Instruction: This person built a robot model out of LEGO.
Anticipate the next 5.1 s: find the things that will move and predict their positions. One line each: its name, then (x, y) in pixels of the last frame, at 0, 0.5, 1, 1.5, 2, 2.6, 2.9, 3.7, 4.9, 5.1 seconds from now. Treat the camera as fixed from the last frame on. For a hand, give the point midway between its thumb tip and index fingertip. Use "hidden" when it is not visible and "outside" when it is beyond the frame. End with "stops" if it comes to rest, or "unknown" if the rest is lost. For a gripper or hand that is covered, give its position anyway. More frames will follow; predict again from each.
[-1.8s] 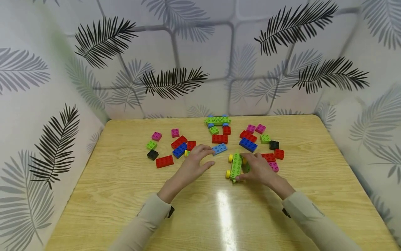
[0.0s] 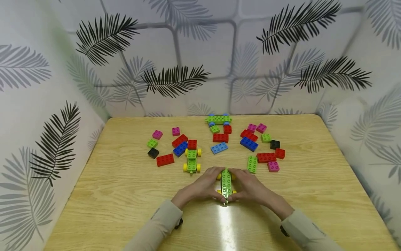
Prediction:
small pink square brick: (273, 166) (273, 166) (273, 166) (273, 166) (273, 166) (272, 168) (270, 170) (239, 175) (228, 175) (228, 175)
right hand: (226, 179) (227, 179) (228, 178) (250, 165) (263, 163) (265, 166) (264, 168) (235, 173) (225, 172) (226, 172)

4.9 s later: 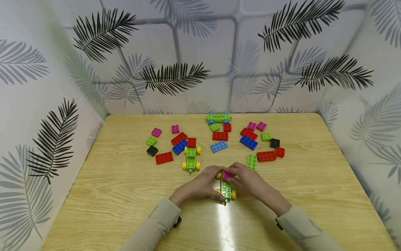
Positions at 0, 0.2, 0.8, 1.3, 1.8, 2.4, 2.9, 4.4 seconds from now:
lime green 2x4 plate: (252, 162) (252, 162) (252, 162) (252, 162) (252, 162) (252, 163) (251, 163) (230, 176)
right hand: (225, 171) (225, 171) (224, 173) (224, 174) (225, 174) (236, 163) (247, 161) (229, 173)

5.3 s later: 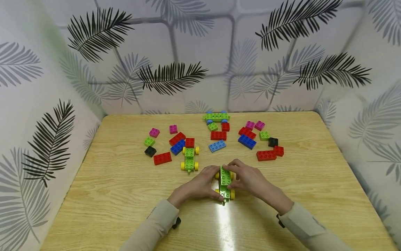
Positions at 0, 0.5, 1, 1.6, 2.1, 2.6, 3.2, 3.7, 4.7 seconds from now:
right hand: (224, 173) (224, 173) (224, 173) (222, 172) (222, 172) (225, 167) (256, 153) (274, 147) (267, 152)

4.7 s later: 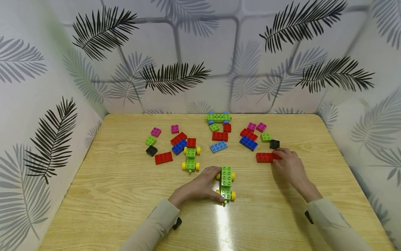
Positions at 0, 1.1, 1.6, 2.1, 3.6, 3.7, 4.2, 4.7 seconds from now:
small red square brick: (277, 156) (278, 160) (240, 164) (227, 170) stops
right hand: (269, 154) (270, 157) (236, 162) (224, 167) stops

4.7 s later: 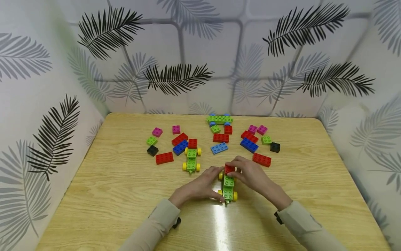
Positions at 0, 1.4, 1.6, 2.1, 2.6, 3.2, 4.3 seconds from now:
green car base with yellow wheels: (228, 189) (238, 169) (239, 165) stops
lime green 2x4 plate: (229, 178) (240, 158) (240, 154) stops
small red square brick: (229, 169) (240, 149) (240, 146) stops
light blue 2x4 plate: (219, 148) (219, 148) (219, 148) (219, 148) (220, 148) (219, 154) (220, 174)
left hand: (224, 178) (222, 176) (221, 177) (222, 166) (221, 147) (218, 151) (219, 169)
right hand: (226, 166) (235, 148) (235, 144) (243, 142) (255, 157) (255, 161) (255, 162)

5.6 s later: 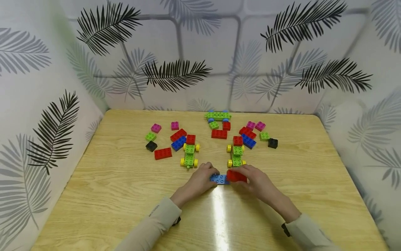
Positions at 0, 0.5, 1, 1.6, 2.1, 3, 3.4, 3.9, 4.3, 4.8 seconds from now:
red 2x4 brick: (237, 176) (230, 179) stops
red 2x4 brick: (163, 153) (163, 153) (163, 153) (163, 153) (163, 153) (163, 153) (165, 154) (164, 156) (190, 168) (212, 178)
left hand: (218, 175) (219, 176) (219, 176) (220, 176) (220, 176) (194, 156) (171, 152) (171, 154) (195, 164) (216, 175)
right hand: (232, 173) (225, 176) stops

